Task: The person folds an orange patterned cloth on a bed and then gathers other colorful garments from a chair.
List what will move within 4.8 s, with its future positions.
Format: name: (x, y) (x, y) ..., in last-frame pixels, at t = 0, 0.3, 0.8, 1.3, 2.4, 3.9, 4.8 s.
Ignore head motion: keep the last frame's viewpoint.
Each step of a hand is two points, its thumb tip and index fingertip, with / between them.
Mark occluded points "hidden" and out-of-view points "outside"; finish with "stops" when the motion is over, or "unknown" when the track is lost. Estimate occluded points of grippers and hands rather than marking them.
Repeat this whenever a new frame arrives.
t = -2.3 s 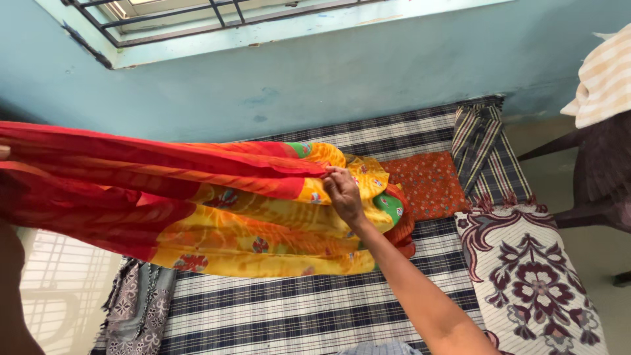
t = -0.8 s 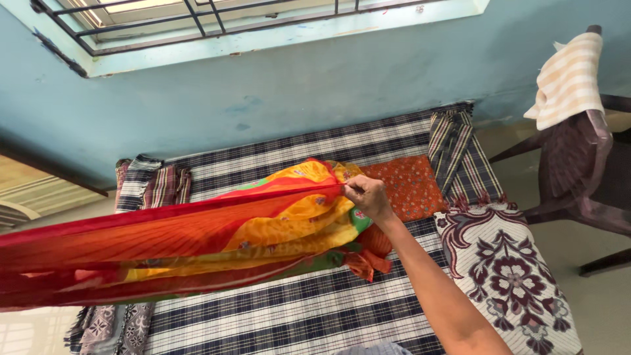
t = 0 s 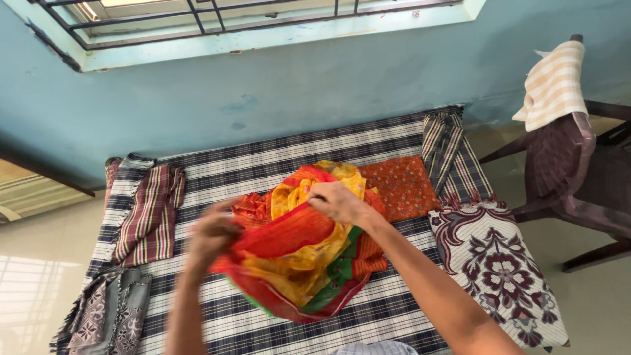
red and yellow patterned saree: (301, 247) (313, 245) (306, 239) (277, 216) (284, 231) (292, 232) (303, 263)
left hand: (236, 235)/(235, 235) (295, 225)/(298, 223) (235, 201)/(245, 198) (126, 145)/(139, 140) (191, 209)/(196, 208) (198, 230)/(200, 228) (252, 252)/(259, 250)
right hand: (311, 201)/(312, 200) (298, 206)/(297, 204) (321, 219)/(320, 203) (340, 266)/(347, 252) (327, 209)/(320, 204) (301, 177)/(300, 177) (266, 239)/(256, 235)

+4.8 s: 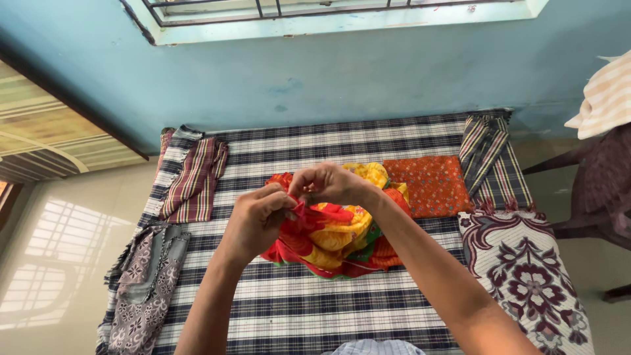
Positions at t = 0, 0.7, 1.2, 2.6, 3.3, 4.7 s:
red and yellow patterned saree: (330, 227) (330, 222) (338, 197) (272, 116) (310, 156) (317, 176)
left hand: (286, 209)/(293, 206) (282, 182)/(290, 178) (275, 161)/(280, 155) (105, 20)/(119, 19) (239, 66)/(249, 59) (290, 116)/(289, 121)
right hand: (299, 200)/(291, 196) (316, 188)/(316, 182) (321, 187)/(315, 177) (420, 106)/(419, 103) (394, 190)/(391, 178) (319, 151)/(320, 142)

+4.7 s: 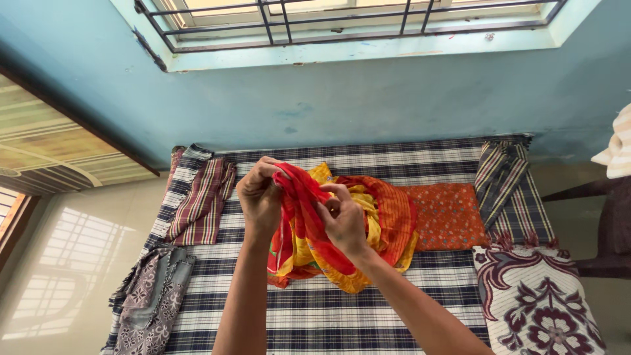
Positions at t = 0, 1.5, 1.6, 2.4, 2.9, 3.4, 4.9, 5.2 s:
red and yellow patterned saree: (315, 232) (301, 212) (298, 215) (287, 212) (306, 224) (306, 228) (330, 238) (332, 237)
left hand: (287, 172)/(286, 179) (211, 152)/(209, 158) (209, 165)/(210, 169) (164, 167)/(157, 177) (189, 208)/(185, 210) (194, 217)/(193, 216) (332, 208)/(332, 202) (343, 209)/(347, 207)
right hand: (320, 200)/(322, 189) (314, 221)/(314, 197) (308, 226)/(309, 202) (323, 205)/(324, 199) (370, 206)/(375, 199) (381, 208)/(384, 204) (346, 196)/(345, 193) (345, 193)/(341, 190)

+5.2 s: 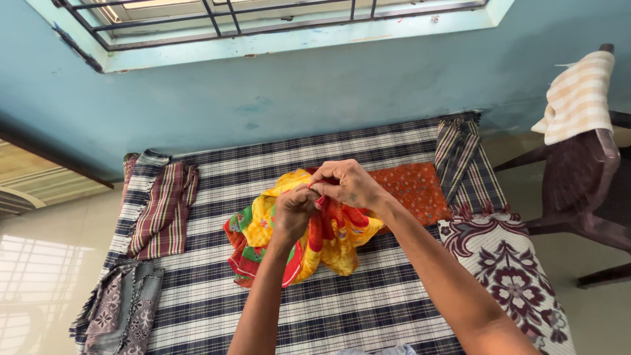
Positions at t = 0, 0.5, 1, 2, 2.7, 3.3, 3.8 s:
red and yellow patterned saree: (308, 232) (293, 220) (276, 217) (260, 228) (250, 227) (272, 211) (282, 212)
left hand: (315, 203)/(319, 200) (247, 169)/(245, 168) (191, 173)/(182, 169) (159, 197)/(154, 203) (108, 216)/(121, 229) (151, 227)/(158, 223) (204, 198)/(202, 199)
right hand: (315, 187)/(311, 184) (311, 247)/(313, 250) (317, 278)/(315, 273) (301, 230)/(310, 230) (313, 190)/(317, 195) (361, 105)/(367, 108) (322, 154)/(318, 131)

